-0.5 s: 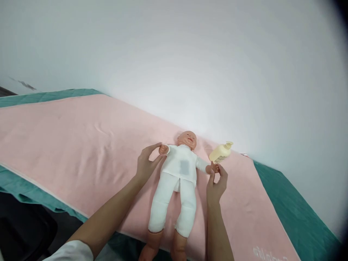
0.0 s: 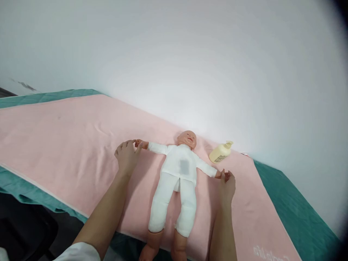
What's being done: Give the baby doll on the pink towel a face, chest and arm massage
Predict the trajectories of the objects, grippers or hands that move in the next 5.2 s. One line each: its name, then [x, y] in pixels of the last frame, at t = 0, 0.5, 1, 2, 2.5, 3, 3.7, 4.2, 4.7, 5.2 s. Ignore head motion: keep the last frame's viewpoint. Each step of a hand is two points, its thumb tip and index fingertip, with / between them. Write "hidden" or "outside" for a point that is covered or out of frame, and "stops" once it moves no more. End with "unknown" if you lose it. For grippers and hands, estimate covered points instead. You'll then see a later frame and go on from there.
right hand: [224, 171]/[225, 171] [221, 170]/[226, 168] [206, 171]/[214, 164] [210, 171]/[217, 164] [220, 171]/[223, 172] [220, 172]/[221, 173] [199, 174]/[196, 167] [193, 176]/[189, 169] [220, 169]/[224, 167] [220, 173]/[223, 174]

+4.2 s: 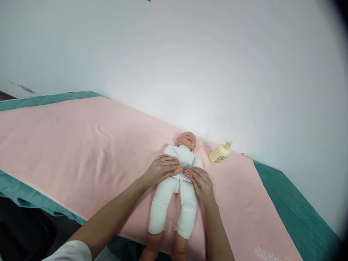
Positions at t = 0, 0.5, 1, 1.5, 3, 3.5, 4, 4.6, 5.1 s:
left hand: [176, 170]/[181, 167] [157, 151]/[154, 141] [141, 146]/[139, 147] [142, 151]/[135, 153] [174, 132]/[172, 140] [174, 132]/[172, 136] [170, 144]/[166, 132] [153, 170]/[155, 164] [150, 170]/[154, 160]
right hand: [193, 177]/[189, 170] [220, 170]/[224, 168] [220, 174]/[223, 175] unknown

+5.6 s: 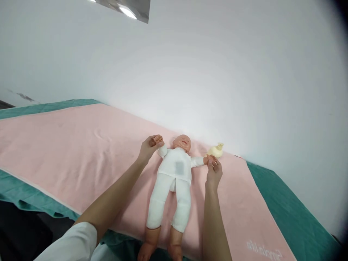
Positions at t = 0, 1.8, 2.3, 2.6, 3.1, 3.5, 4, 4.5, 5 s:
left hand: [162, 143]/[159, 137] [168, 137]/[167, 143] [167, 142]/[167, 139] [163, 151]/[162, 144] [151, 169]/[152, 162] [153, 173]/[154, 169] [149, 160]/[143, 151] [158, 138]/[158, 138] [170, 135]/[168, 142]
right hand: [210, 160]/[212, 157] [181, 141]/[181, 136] [203, 156]/[208, 150] [202, 167]/[209, 161] [198, 189]/[202, 182] [196, 190]/[200, 186] [207, 182]/[211, 180] [210, 156]/[209, 152] unknown

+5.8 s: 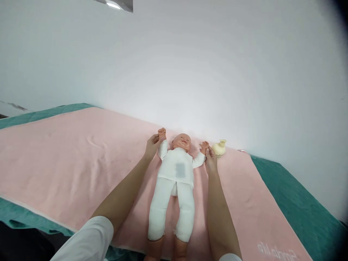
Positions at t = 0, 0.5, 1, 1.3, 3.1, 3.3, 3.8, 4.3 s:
left hand: [165, 138]/[163, 136] [154, 163]/[151, 159] [150, 178]/[148, 174] [150, 181]/[149, 177] [167, 134]/[166, 139] [167, 134]/[164, 136] [159, 144]/[151, 138] [148, 160]/[139, 153]
right hand: [181, 145]/[184, 140] [205, 169]/[209, 160] [201, 191]/[207, 181] [200, 190]/[206, 180] [196, 142]/[197, 141] [199, 143]/[200, 141] [208, 156]/[212, 151] [210, 175]/[218, 173]

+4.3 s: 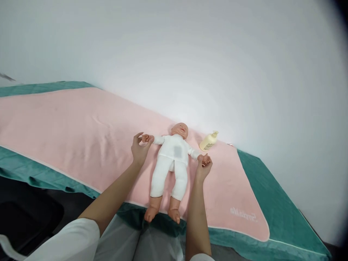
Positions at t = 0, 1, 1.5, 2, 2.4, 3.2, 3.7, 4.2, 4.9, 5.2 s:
left hand: [151, 140]/[143, 133] [139, 137]/[141, 140] stops
right hand: [201, 158]/[208, 157] [209, 163]/[206, 163] [207, 163]/[207, 159] [207, 163]/[207, 159] [208, 163]/[207, 159] [207, 163]/[207, 161] stops

